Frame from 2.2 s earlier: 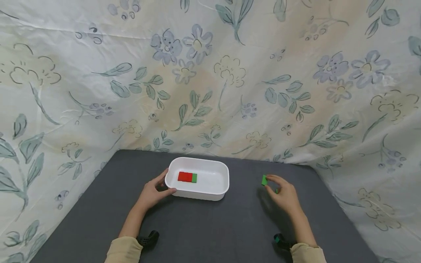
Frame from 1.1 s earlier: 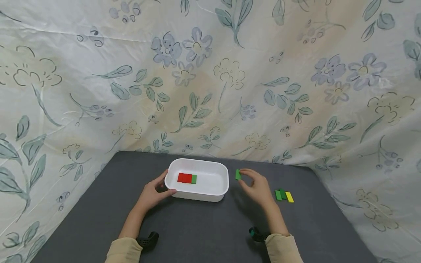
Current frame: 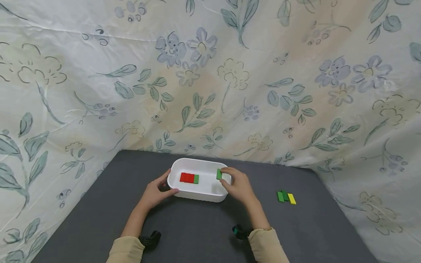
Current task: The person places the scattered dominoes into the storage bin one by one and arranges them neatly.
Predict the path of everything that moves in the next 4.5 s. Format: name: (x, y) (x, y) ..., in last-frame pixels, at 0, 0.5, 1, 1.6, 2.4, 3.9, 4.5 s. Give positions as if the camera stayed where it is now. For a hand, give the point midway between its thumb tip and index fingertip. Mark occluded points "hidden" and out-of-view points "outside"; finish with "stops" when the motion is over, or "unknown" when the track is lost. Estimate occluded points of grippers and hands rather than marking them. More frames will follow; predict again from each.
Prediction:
light green domino: (219, 175) (214, 175) (203, 178) (203, 178) (200, 179) stops
right hand: (221, 177) (216, 177) (205, 179) (206, 179) (204, 182) (225, 177) (255, 184)

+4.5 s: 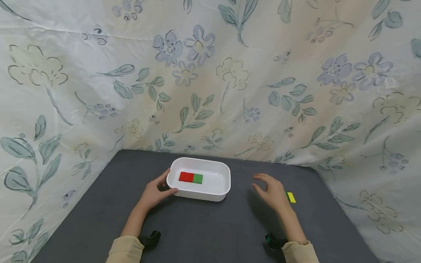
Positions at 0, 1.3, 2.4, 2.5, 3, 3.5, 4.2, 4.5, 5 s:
light green domino: (280, 195) (280, 195) (280, 195) (280, 194) (278, 193) (278, 194) (285, 183) (283, 182) (269, 179)
right hand: (254, 183) (283, 192) (283, 195) (282, 195) (281, 195) (281, 195) (287, 184) (286, 183) (272, 181)

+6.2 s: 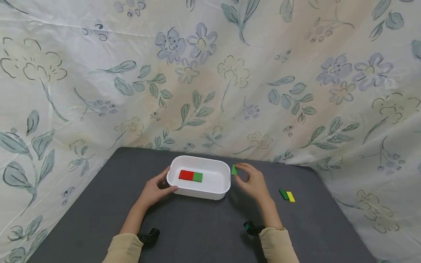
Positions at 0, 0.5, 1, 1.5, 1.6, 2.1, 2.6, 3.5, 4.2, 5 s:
light green domino: (234, 170) (222, 170) (211, 173) (206, 175) stops
right hand: (237, 172) (225, 172) (213, 174) (209, 176) (209, 176) (208, 176) (207, 177) (207, 177) (206, 177) (203, 174)

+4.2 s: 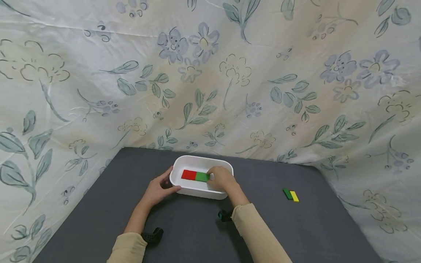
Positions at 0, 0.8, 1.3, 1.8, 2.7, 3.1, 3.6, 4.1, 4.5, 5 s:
right hand: (209, 179) (207, 176) (212, 176) (228, 182) (267, 186) (278, 188) (286, 192) stops

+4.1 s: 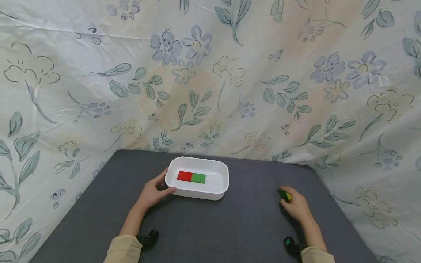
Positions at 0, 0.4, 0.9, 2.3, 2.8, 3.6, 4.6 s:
dark green domino: (282, 194) (282, 194) (282, 194) (281, 192) (283, 186) (272, 183) (242, 178)
right hand: (283, 195) (283, 194) (283, 194) (284, 193) (285, 187) (274, 184) (244, 180)

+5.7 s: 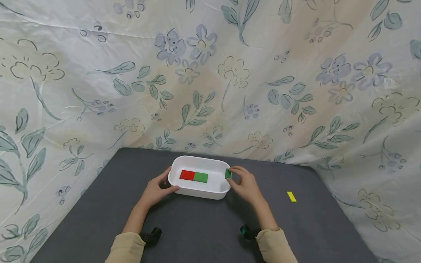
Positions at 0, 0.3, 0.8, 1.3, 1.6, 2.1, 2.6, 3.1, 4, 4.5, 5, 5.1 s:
dark green domino: (228, 174) (223, 172) (219, 170) (216, 170) (212, 170) (209, 178) (209, 181) stops
right hand: (229, 176) (224, 174) (221, 171) (217, 172) (213, 172) (209, 180) (210, 184) (210, 183) (207, 181) (210, 177) (235, 184) (240, 186)

